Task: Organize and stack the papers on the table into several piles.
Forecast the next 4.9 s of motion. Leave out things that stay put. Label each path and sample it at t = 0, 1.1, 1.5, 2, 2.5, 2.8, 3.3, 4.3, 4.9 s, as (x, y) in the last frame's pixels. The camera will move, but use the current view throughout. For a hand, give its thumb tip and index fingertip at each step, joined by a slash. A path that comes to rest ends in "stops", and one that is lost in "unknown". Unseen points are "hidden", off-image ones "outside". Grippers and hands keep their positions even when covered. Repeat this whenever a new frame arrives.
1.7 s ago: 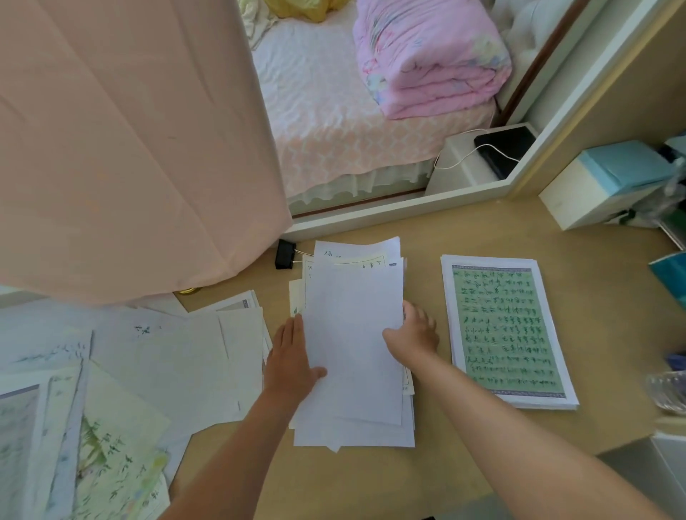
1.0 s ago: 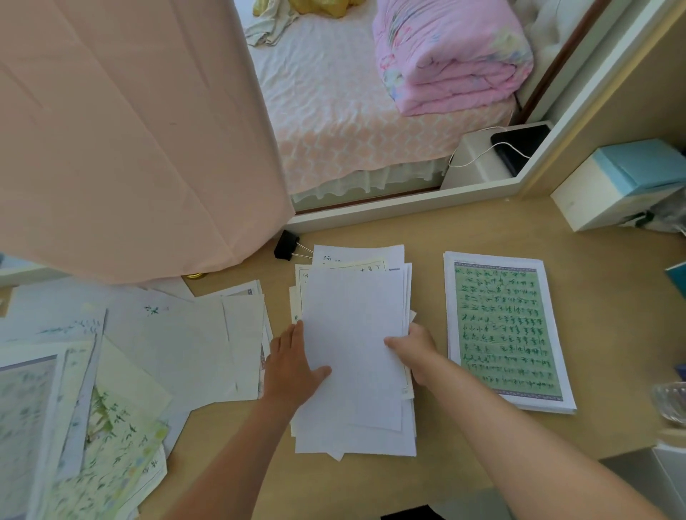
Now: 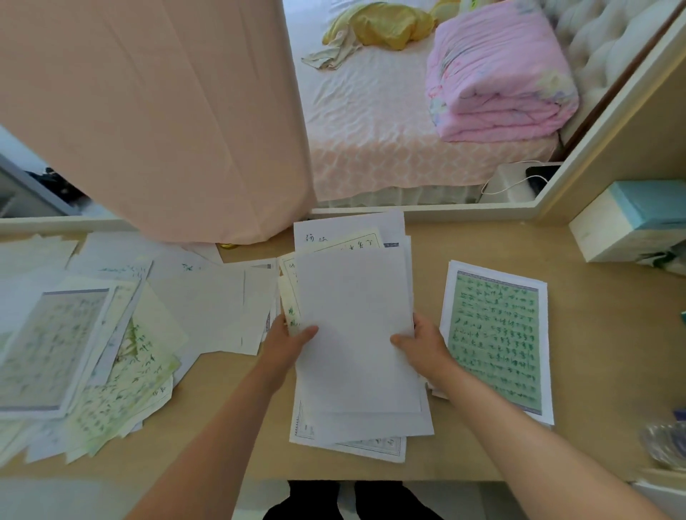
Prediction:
stack of papers with blank white top sheet: (356, 338) (329, 305) (328, 301) (338, 296) (371, 326) (460, 336) (492, 342) (349, 322) (349, 322)
left hand: (316, 325)/(302, 316) (254, 251)/(258, 256) (276, 265)/(263, 255) (281, 296)/(273, 274) (323, 304)/(326, 290) (420, 305)/(423, 296) (474, 332)/(453, 308) (300, 332)/(288, 306) (167, 349)/(139, 325)
right hand: (395, 336)/(391, 319) (373, 300)/(380, 270) (375, 299)/(376, 272) (375, 306)/(398, 280) (423, 328)/(425, 313) (518, 345)/(526, 323) (537, 346)/(547, 334) (373, 338)/(389, 305) (237, 315)/(238, 294)

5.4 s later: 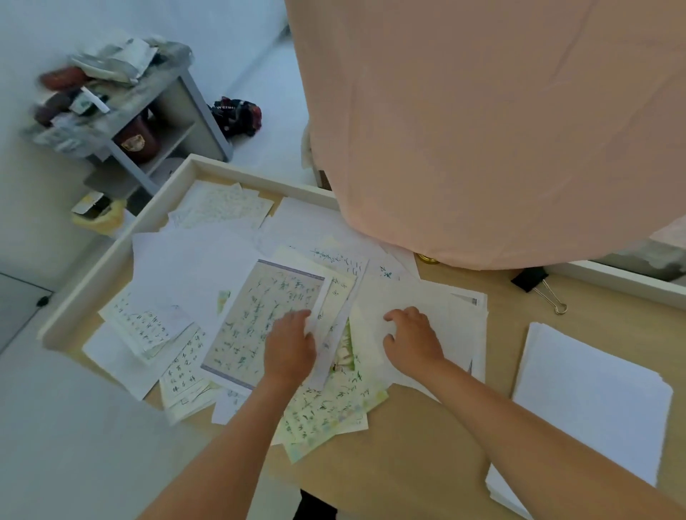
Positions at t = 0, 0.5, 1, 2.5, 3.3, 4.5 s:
bundle of calligraphy papers with purple-bordered top sheet: (263, 325) (247, 333) (244, 340) (298, 371) (291, 350) (298, 336)
left hand: (309, 332)/(307, 308) (246, 331)/(219, 317) (247, 336)/(245, 326) (266, 356)/(268, 364) (243, 339)/(251, 321) (246, 310)/(242, 295)
right hand: (390, 333)/(386, 316) (320, 312)/(345, 302) (312, 331)/(327, 305) (368, 352)/(373, 343) (350, 330)/(352, 324) (352, 310)/(361, 298)

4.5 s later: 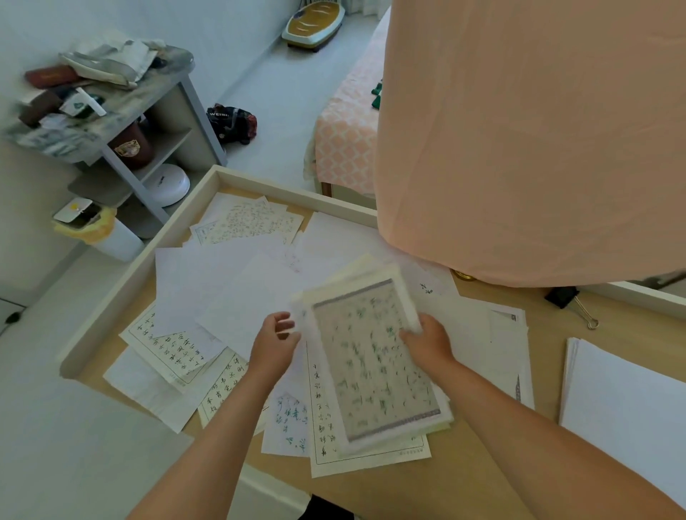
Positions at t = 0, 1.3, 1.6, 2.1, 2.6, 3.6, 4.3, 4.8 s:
bundle of calligraphy papers with purple-bordered top sheet: (375, 360) (416, 369) (466, 376) (468, 368) (472, 364) (391, 384) (402, 381) (403, 384)
left hand: (297, 331)/(290, 315) (388, 339)/(368, 335) (415, 342)/(417, 318) (414, 331)/(392, 292) (382, 309)/(380, 325) (363, 367)/(360, 359) (370, 375)/(360, 363) (363, 364)/(356, 359)
right hand: (403, 329)/(409, 316) (445, 366)/(449, 351) (494, 373)/(501, 366) (509, 368)/(520, 345) (520, 382)/(514, 363) (469, 368)/(465, 355) (466, 364)/(458, 377) (443, 368)/(449, 355)

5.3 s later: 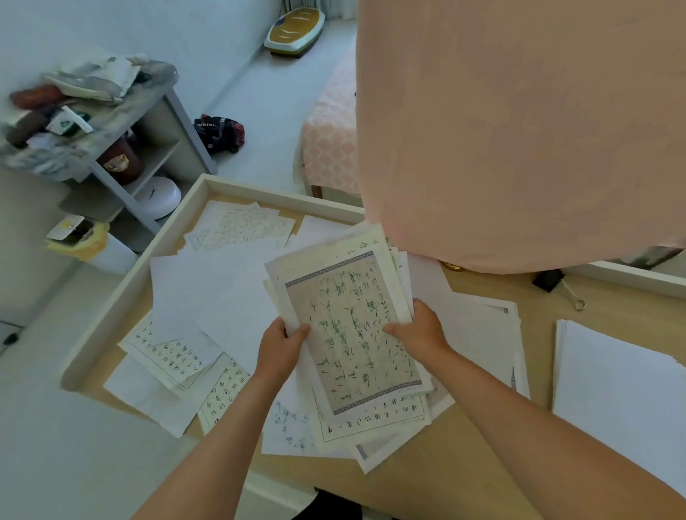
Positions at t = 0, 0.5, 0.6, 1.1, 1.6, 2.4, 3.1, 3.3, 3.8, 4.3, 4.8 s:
bundle of calligraphy papers with purple-bordered top sheet: (352, 332) (276, 347) (275, 346) (273, 335) (386, 362) (409, 380) (426, 362) (446, 338) (490, 376) (497, 384) (488, 372)
left hand: (305, 323)/(303, 326) (240, 343)/(216, 345) (234, 345)/(207, 349) (232, 313)/(235, 300) (354, 329)/(360, 312) (389, 352)/(375, 352) (395, 355)/(390, 337) (415, 339)/(404, 326) (466, 345)/(430, 304) (479, 324)/(468, 324) (448, 346)/(448, 333)
right hand: (385, 325)/(395, 312) (311, 317)/(308, 287) (308, 315)/(310, 286) (309, 312)/(340, 289) (423, 362)/(430, 355) (447, 389)/(465, 367) (475, 362)/(479, 344) (504, 336)/(514, 325) (520, 361)/(540, 327) (531, 377)/(544, 347) (542, 370)/(554, 345)

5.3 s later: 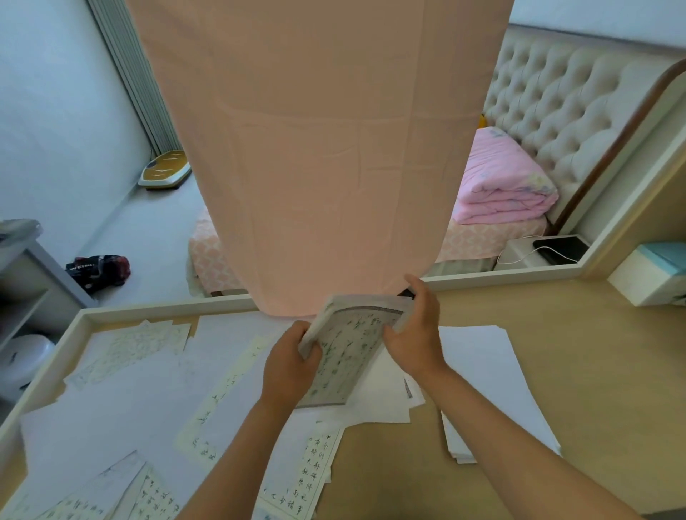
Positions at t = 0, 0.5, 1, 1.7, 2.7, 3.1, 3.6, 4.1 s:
bundle of calligraphy papers with purple-bordered top sheet: (345, 354) (324, 370) (335, 363) (332, 380) (356, 356) (428, 366) (481, 390) (480, 384)
left hand: (317, 343)/(318, 337) (314, 345)/(316, 336) (273, 358)/(275, 356) (303, 359)/(303, 346) (327, 377)/(324, 358) (392, 360)/(386, 351) (464, 389)/(432, 379) (442, 369)/(413, 348)
right hand: (384, 325)/(401, 285) (358, 336)/(352, 328) (390, 350)/(386, 337) (380, 360)/(374, 348) (384, 379)/(394, 350) (468, 351)/(465, 340) (524, 382)/(523, 367) (507, 367)/(499, 343)

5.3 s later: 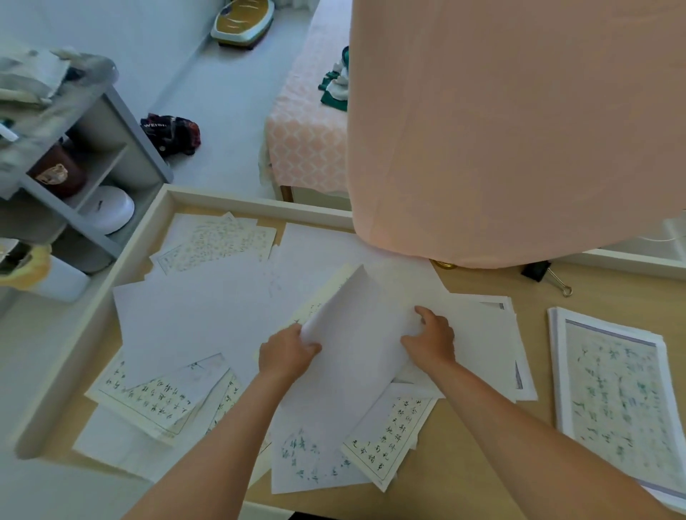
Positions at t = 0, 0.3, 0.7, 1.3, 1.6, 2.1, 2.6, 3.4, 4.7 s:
loose blank white sheets: (352, 354) (346, 358) (345, 353) (342, 350) (368, 354) (369, 357) (328, 379) (336, 363) (410, 360)
blank cream sheet: (472, 345) (472, 345) (472, 345) (472, 345) (472, 345) (472, 345) (472, 345) (454, 369) hidden
left hand: (317, 343)/(305, 342) (312, 344)/(284, 311) (304, 340)/(294, 334) (311, 334)/(296, 326) (303, 323)/(282, 295) (285, 326)/(282, 334) (290, 367)/(286, 351) (302, 352)/(303, 330) (348, 308)/(347, 310)
right hand: (406, 339)/(416, 308) (399, 338)/(414, 309) (409, 341)/(432, 318) (384, 344)/(400, 342) (404, 350)/(403, 350) (411, 356)/(408, 353) (388, 343)/(391, 323) (453, 339)/(459, 328) (486, 344)/(479, 347)

